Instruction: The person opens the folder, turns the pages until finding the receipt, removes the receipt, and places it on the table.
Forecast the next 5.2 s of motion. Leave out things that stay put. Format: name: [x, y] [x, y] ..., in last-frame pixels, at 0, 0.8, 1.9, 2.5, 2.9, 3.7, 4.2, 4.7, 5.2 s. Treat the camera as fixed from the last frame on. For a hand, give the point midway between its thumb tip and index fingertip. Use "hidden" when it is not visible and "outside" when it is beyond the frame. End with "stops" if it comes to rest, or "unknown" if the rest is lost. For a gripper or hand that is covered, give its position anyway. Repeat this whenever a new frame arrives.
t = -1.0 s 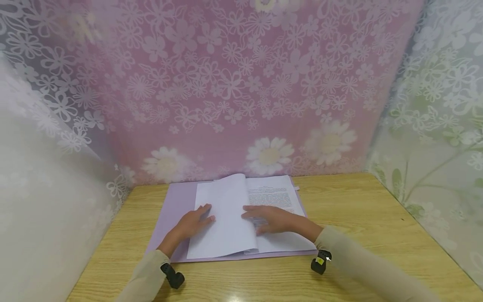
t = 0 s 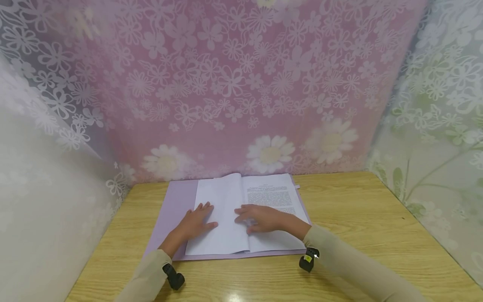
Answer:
white page with dense text: [276, 208] [276, 208] [275, 212] [275, 211] [275, 209] [270, 211] [263, 210] [252, 211] [239, 214]
right hand: [247, 226] [267, 184] [292, 182] [292, 176] [291, 179] [285, 204] [277, 214] [269, 219] [255, 220]

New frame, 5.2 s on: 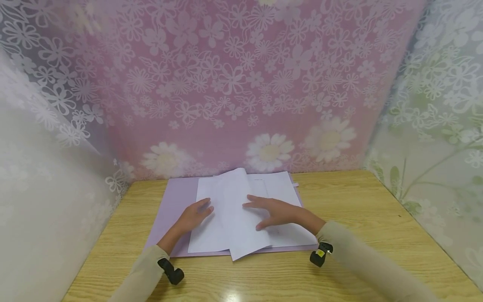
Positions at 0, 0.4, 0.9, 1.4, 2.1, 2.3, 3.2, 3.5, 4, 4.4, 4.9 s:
white page with dense text: [239, 211] [227, 213] [221, 212] stops
right hand: [255, 217] [246, 218] [242, 227] [241, 226] [277, 178] [284, 174] [285, 175] [285, 173] [284, 175] [285, 171] [291, 171]

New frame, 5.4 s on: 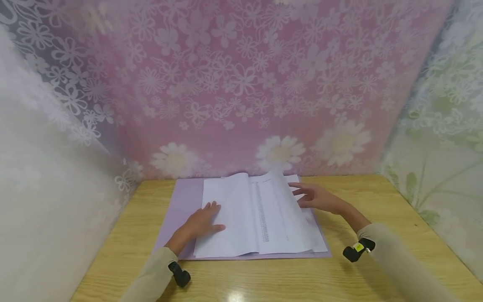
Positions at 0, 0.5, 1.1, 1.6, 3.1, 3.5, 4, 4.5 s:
white page with printed table: [281, 212] [272, 210] [251, 212] [242, 213] [228, 217] stops
white page with printed table: [308, 216] [308, 216] [308, 216] [308, 216] [308, 216] [308, 216] [294, 217] [294, 216]
left hand: [228, 214] [227, 215] [224, 208] [225, 203] [232, 215] stops
right hand: [298, 194] [285, 212] [276, 217] [268, 220] [270, 196] [296, 178] [299, 180] [299, 180]

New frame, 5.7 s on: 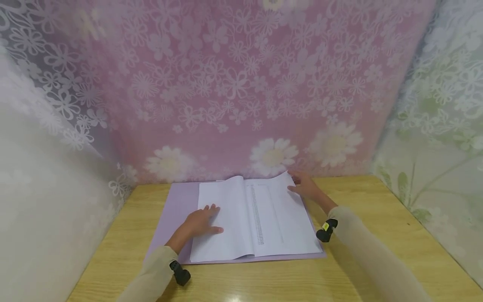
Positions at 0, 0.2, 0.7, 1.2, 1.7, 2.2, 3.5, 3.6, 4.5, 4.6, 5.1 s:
white page with printed table: [279, 215] [279, 213] [280, 212] [279, 213] [275, 215] [265, 211] [228, 216] [227, 216] [223, 220] stops
left hand: [226, 218] [226, 218] [227, 217] [226, 218] [227, 218] [226, 217] [221, 205] [222, 205] [228, 217] stops
right hand: [292, 178] [293, 178] [297, 187] [298, 195] [289, 206] [278, 215] [257, 222] [255, 222] [248, 224] [248, 223] [268, 195]

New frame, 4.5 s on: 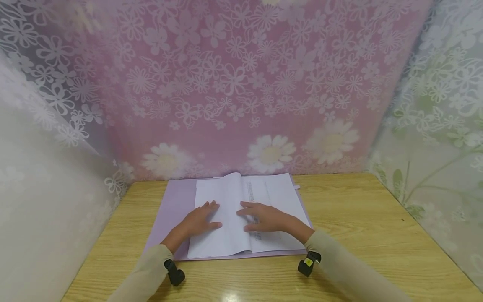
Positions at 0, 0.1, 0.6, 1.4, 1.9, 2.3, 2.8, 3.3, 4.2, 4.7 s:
white page with printed table: [277, 211] [277, 211] [277, 211] [277, 212] [277, 212] [277, 211] [278, 209] [276, 210] [263, 209] [251, 210]
right hand: [246, 221] [246, 220] [265, 192] [291, 181] [291, 181] [290, 177] [293, 178] [296, 192] [278, 213] [271, 217]

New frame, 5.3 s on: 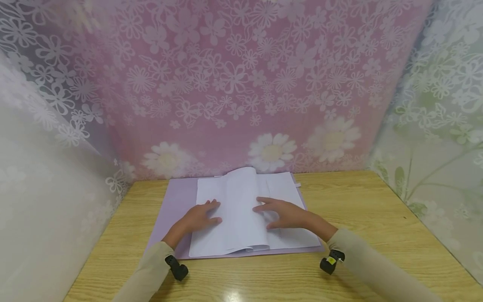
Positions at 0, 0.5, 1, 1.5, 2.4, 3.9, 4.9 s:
white page with printed table: [241, 210] [231, 211] [226, 212] [222, 215] stops
right hand: [265, 219] [256, 223] [250, 224] [248, 226] [263, 191] [292, 180] [291, 177]

